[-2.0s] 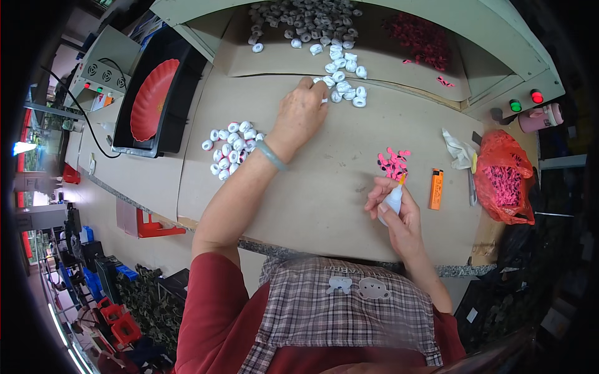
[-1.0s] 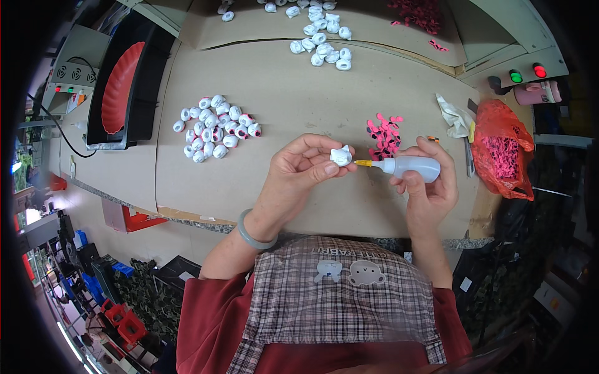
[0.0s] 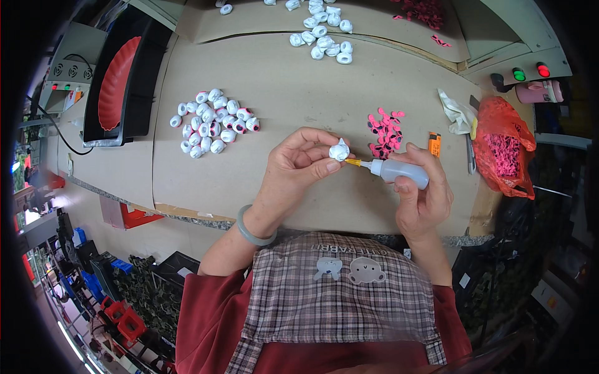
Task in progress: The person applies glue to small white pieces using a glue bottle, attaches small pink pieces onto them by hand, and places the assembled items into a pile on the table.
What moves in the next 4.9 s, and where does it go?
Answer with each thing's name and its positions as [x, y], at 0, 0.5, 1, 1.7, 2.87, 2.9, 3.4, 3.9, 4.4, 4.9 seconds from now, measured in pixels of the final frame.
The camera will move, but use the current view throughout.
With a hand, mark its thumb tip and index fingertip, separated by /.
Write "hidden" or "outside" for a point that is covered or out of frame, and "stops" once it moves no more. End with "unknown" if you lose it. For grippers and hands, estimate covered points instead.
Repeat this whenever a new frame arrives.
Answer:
glue bottle with yellow nozzle: [400, 172] [403, 170] [405, 170] [403, 170] [420, 148] [418, 152] [383, 155] [386, 161] [410, 160] [399, 166]
small white cat-head piece: [339, 151] [339, 153] [338, 152] [340, 153] [316, 139] [315, 138] [306, 135] [293, 128] [328, 152] [343, 163]
tiny pink sunglasses piece: hidden hidden hidden hidden hidden hidden hidden hidden [374, 157] [359, 174]
left hand: [338, 164]/[335, 142] [336, 163]/[337, 143] [332, 159]/[339, 141] [334, 159]/[340, 142] [311, 148]/[316, 128] [309, 146]/[312, 126] [299, 142]/[304, 121] [286, 137]/[290, 116] [321, 161]/[329, 138] [336, 173]/[342, 149]
right hand: [391, 177]/[408, 147] [395, 175]/[413, 146] [398, 174]/[416, 145] [396, 174]/[413, 145] [408, 154]/[423, 143] [404, 155]/[419, 145] [375, 155]/[382, 146] [382, 161]/[382, 152] [379, 162]/[378, 154] [366, 175]/[369, 169]

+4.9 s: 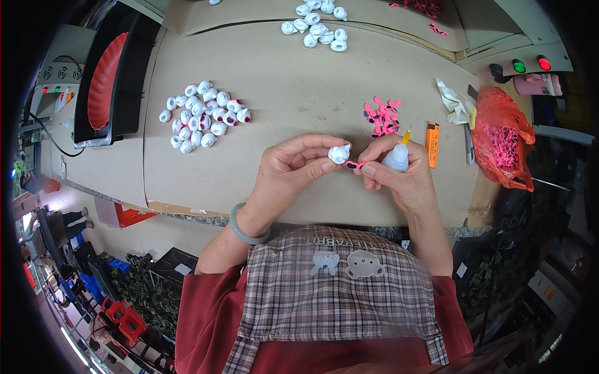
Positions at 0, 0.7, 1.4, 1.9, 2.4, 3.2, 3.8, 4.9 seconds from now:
glue bottle with yellow nozzle: [398, 157] [403, 155] [373, 167] [390, 161] [404, 156] [399, 158] [403, 150] [404, 144]
small white cat-head piece: [339, 154] [341, 156] [323, 138] [328, 145] [333, 149] [333, 148] [330, 147] [329, 145]
left hand: [332, 165]/[338, 140] [334, 161]/[344, 142] [318, 150]/[321, 126] [324, 158]/[323, 134] [330, 164]/[329, 138] [329, 161]/[329, 136] [328, 159]/[328, 135] [326, 157]/[328, 134]
right hand: [364, 167]/[367, 160] [372, 165]/[376, 159] [356, 174]/[360, 167] [379, 167]/[385, 144] [403, 159]/[415, 124] [398, 160]/[410, 125] [412, 149]/[410, 122] [401, 148]/[411, 122]

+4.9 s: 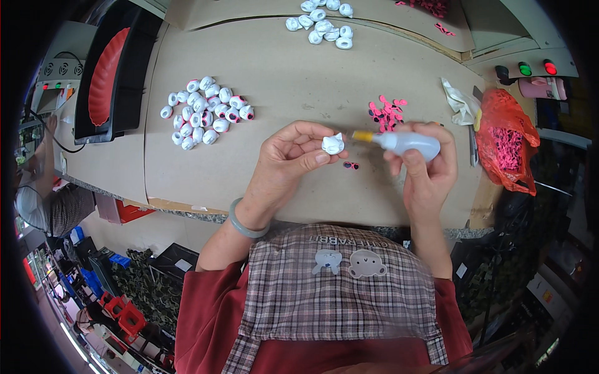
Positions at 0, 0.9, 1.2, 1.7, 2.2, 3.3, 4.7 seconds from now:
glue bottle with yellow nozzle: [409, 144] [378, 173] [401, 162] [393, 164] [386, 167] [387, 152] [380, 168]
small white cat-head piece: [332, 144] [299, 128] [338, 151] [345, 155] [348, 159] [339, 157] [338, 162]
left hand: [329, 155]/[332, 132] [292, 137]/[296, 114] [330, 157]/[336, 137] [337, 165]/[343, 142] [343, 171]/[348, 147] [345, 155]/[346, 141] [322, 167]/[328, 148]
right hand: [406, 149]/[416, 122] [359, 170]/[361, 160] [369, 166]/[370, 161] [357, 170]/[362, 161] [354, 166]/[362, 159] [357, 152]/[365, 141] [345, 172]/[346, 153]

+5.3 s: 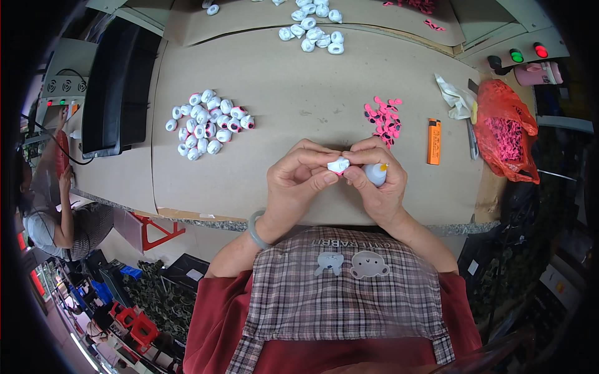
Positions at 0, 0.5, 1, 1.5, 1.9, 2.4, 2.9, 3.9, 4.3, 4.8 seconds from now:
glue bottle with yellow nozzle: [376, 173] [389, 160] [382, 162] [383, 153] [400, 149] [410, 156] [404, 157] stops
small white cat-head piece: [338, 165] [245, 140] stops
small white cat-head piece: [285, 34] [285, 34] [282, 32] [303, 85] [330, 140] stops
tiny pink sunglasses piece: [340, 174] [289, 156] [245, 142] stops
left hand: [335, 177]/[334, 159] [247, 146]/[247, 131] [281, 47]/[282, 32] [305, 99]/[305, 75] [324, 147]/[333, 121] [332, 157]/[336, 132] [331, 159]/[335, 133] [332, 156]/[336, 134] [326, 152]/[335, 128] [327, 150]/[338, 130]
right hand: [343, 171]/[347, 157] [363, 154]/[366, 143] [357, 158]/[358, 148] [373, 157]/[377, 133] [391, 154]/[396, 129] [413, 159]/[421, 126] [400, 162]/[414, 130] [393, 165]/[411, 133] [396, 163]/[412, 133] [398, 161]/[412, 132]

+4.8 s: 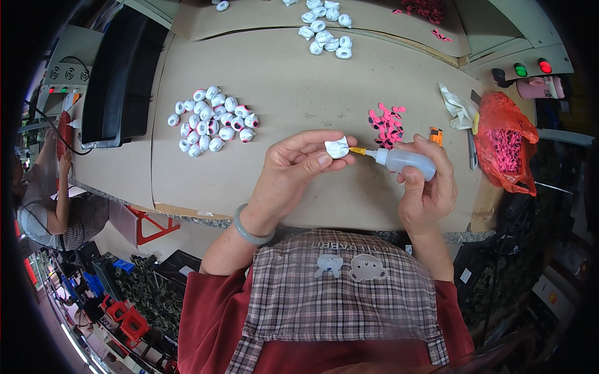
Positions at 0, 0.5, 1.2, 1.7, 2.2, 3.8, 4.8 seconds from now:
glue bottle with yellow nozzle: [405, 163] [402, 162] [420, 153] [387, 163] [405, 160] [395, 166] [391, 171]
small white cat-head piece: [337, 148] [335, 145] [316, 134] [310, 132] [304, 129] [350, 162] [351, 161]
left hand: [330, 153]/[342, 133] [328, 152]/[338, 129] [308, 141]/[317, 119] unknown
right hand: [401, 167]/[416, 140] [396, 166]/[410, 138] [406, 153]/[418, 143] [394, 159]/[387, 151] [397, 161]/[400, 153] [362, 175]/[370, 166] [359, 168]/[373, 162]

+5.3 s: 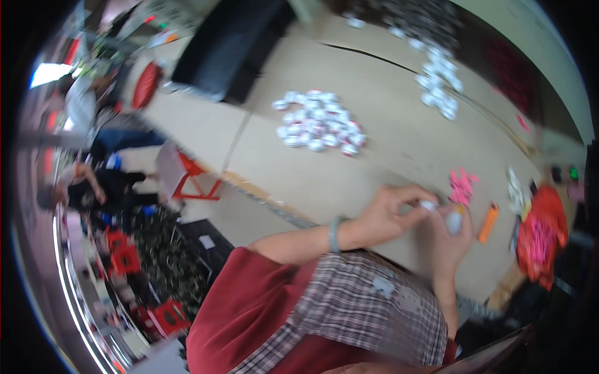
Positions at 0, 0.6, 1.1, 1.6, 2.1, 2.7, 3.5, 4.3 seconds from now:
glue bottle with yellow nozzle: [454, 221] [456, 213] [450, 221] [442, 231] [454, 218] [461, 222] [461, 225] [477, 221]
small white cat-head piece: [428, 205] [434, 199] [428, 209] [418, 218] [415, 210] [333, 128] [329, 111] [329, 111]
tiny pink sunglasses piece: hidden hidden hidden hidden [411, 212] [375, 167] [328, 117] [328, 117]
left hand: [426, 213]/[432, 200] [428, 211]/[440, 196] [421, 216]/[430, 204] [418, 225]/[425, 211] [408, 207]/[421, 201] [344, 140]/[344, 123] [430, 99]/[436, 86] [420, 195]/[430, 183]
right hand: [432, 210]/[441, 215] [438, 206]/[443, 197] [430, 214]/[434, 208] [422, 223]/[427, 212] [441, 213]/[437, 204] [445, 214]/[445, 209] [445, 218]/[445, 213] [470, 221]/[486, 203]

